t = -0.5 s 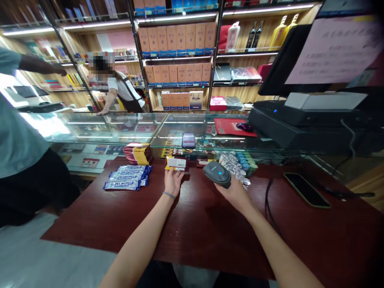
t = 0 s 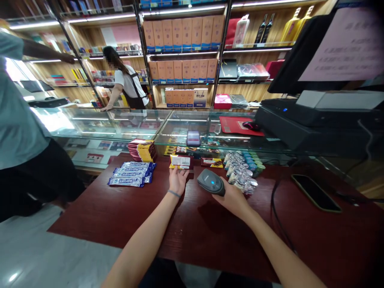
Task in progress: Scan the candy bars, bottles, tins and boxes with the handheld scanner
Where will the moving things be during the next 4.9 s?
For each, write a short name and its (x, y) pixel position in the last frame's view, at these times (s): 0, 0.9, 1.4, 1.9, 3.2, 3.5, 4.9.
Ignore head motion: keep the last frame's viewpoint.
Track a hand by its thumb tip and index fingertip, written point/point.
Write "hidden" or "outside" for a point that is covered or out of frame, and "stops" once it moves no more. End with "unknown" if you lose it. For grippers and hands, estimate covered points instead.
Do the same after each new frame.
gray handheld barcode scanner: (211, 182) (222, 174) (229, 170) (232, 169) (257, 161) (259, 161) hidden
yellow and red candy bar: (181, 162) (181, 161) (148, 143) (143, 143) stops
yellow and red candy bar: (212, 162) (212, 162) (212, 162) (212, 162) (219, 162) (218, 161) (182, 163)
left hand: (177, 165)/(177, 161) (179, 163)/(176, 162) (149, 149)/(149, 146) (142, 144)/(147, 143) (220, 170)/(223, 162) (222, 170)/(223, 162) (180, 165)/(178, 162)
right hand: (213, 193)/(213, 180) (220, 183)/(223, 172) (225, 180)/(229, 169) (227, 178)/(231, 168) (251, 169)/(252, 169) (252, 169)/(253, 169) unknown

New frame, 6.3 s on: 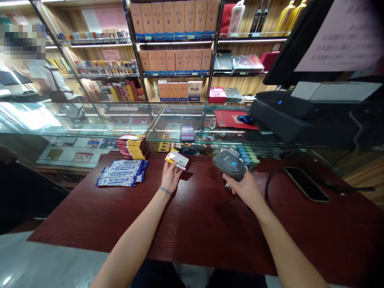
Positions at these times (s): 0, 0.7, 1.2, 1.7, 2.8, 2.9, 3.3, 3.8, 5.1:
gray handheld barcode scanner: (227, 169) (250, 157) (234, 163) (243, 159) (286, 155) (285, 155) (268, 156) (223, 180) (222, 181)
yellow and red candy bar: (177, 159) (145, 137) (132, 138) (137, 138) (132, 136) stops
small silver bottle with yellow label: hidden hidden hidden (232, 185) (236, 181) (235, 180) (209, 165) (190, 168) (176, 162)
left hand: (177, 162)/(174, 159) (143, 143)/(146, 138) (133, 140)/(138, 138) (141, 141)/(141, 134) (239, 187)/(239, 174) (240, 187)/(239, 175) (206, 164)/(200, 153) (187, 166)/(190, 160) (179, 162)/(174, 153)

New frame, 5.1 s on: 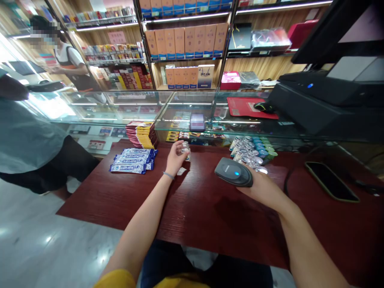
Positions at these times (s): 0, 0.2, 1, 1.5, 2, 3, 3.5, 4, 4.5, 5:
gray handheld barcode scanner: (234, 173) (233, 172) (235, 173) (239, 170) (265, 158) (314, 153) (311, 152) (262, 166) (225, 176) (225, 175)
small silver bottle with yellow label: (185, 151) (169, 146) (163, 137) stops
small silver bottle with yellow label: (245, 166) (245, 166) (245, 166) (245, 166) (245, 166) (246, 165) (240, 163) (198, 155) (190, 154) (190, 153)
left hand: (188, 152)/(183, 142) (174, 150)/(169, 141) (167, 141)/(164, 133) (168, 142)/(163, 130) (179, 143)/(172, 132) (246, 169)/(246, 157) (239, 167)/(237, 157) (196, 154)/(193, 144) (187, 152)/(190, 145) (187, 151)/(189, 144)
right hand: (237, 184)/(232, 169) (237, 184)/(232, 169) (237, 183)/(232, 166) (239, 181)/(235, 162) (257, 170)/(257, 163) (298, 164)/(306, 172) (295, 163)/(302, 171) unknown

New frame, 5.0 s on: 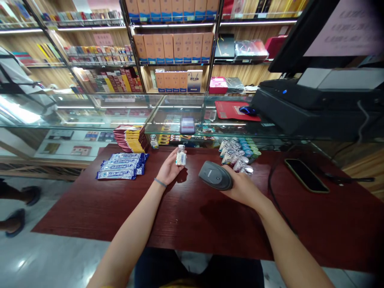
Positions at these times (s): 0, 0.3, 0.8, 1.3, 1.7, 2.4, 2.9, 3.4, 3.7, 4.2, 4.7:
gray handheld barcode scanner: (215, 176) (218, 173) (219, 174) (219, 173) (219, 174) (258, 155) (292, 149) (288, 150) (277, 151) (234, 169) (201, 183)
small silver bottle with yellow label: (181, 156) (173, 152) (154, 148) stops
small silver bottle with yellow label: (231, 159) (231, 159) (231, 159) (231, 159) (231, 159) (231, 159) (233, 156) (229, 158) (195, 154) (175, 158) (173, 157)
left hand: (178, 154)/(180, 147) (171, 150)/(166, 143) (158, 155)/(155, 146) (155, 150)/(152, 141) (155, 149)/(147, 138) (182, 149)/(176, 139) (228, 160)/(227, 147) (228, 160)/(227, 151) (194, 152)/(188, 143) (172, 154)/(174, 148) (170, 154)/(173, 147)
right hand: (220, 186)/(217, 173) (222, 185)/(218, 171) (221, 184)/(218, 169) (221, 183)/(218, 168) (221, 183)/(218, 170) (247, 165)/(250, 161) (276, 159)/(283, 164) (274, 160)/(279, 164) (260, 160)/(263, 161) unknown

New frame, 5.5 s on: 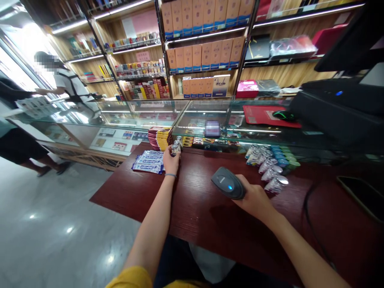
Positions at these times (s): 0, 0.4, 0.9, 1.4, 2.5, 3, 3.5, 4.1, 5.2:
gray handheld barcode scanner: (228, 183) (227, 183) (238, 178) (315, 161) (319, 159) (230, 182) (231, 184) (236, 181) (242, 176)
small silver bottle with pink label: (277, 185) (277, 185) (277, 185) (277, 185) (232, 162) (203, 158) (201, 156) (190, 146) (191, 142)
left hand: (179, 152)/(173, 145) (179, 155)/(174, 147) (179, 150)/(171, 143) (240, 167)/(231, 153) (236, 166)/(227, 152) (200, 156)/(201, 151) (198, 154)/(195, 149) (191, 151)/(189, 142) (193, 149)/(189, 137)
right hand: (233, 191)/(231, 181) (232, 192)/(229, 180) (240, 187)/(240, 175) (301, 171)/(303, 170) (299, 168)/(305, 164) (238, 191)/(235, 176) (238, 192)/(235, 181) (242, 189)/(240, 179) (246, 185)/(246, 177)

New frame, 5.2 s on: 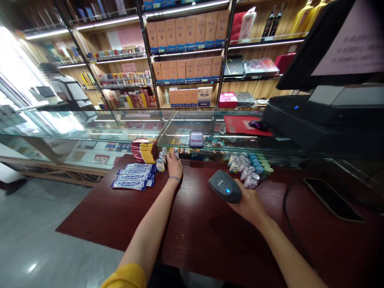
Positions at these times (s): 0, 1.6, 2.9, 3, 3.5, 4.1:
gray handheld barcode scanner: (224, 186) (295, 168) (215, 198) stops
small silver bottle with yellow label: (235, 166) (222, 165) (177, 171) (177, 171) (150, 162) (159, 166)
left hand: (179, 160)/(175, 148) (225, 167)/(219, 157) (174, 170)/(176, 161) (174, 170)/(175, 159) (155, 165)/(149, 158) (160, 174)/(158, 162)
right hand: (228, 196)/(228, 187) (279, 175)/(279, 174) (221, 207)/(214, 192) stops

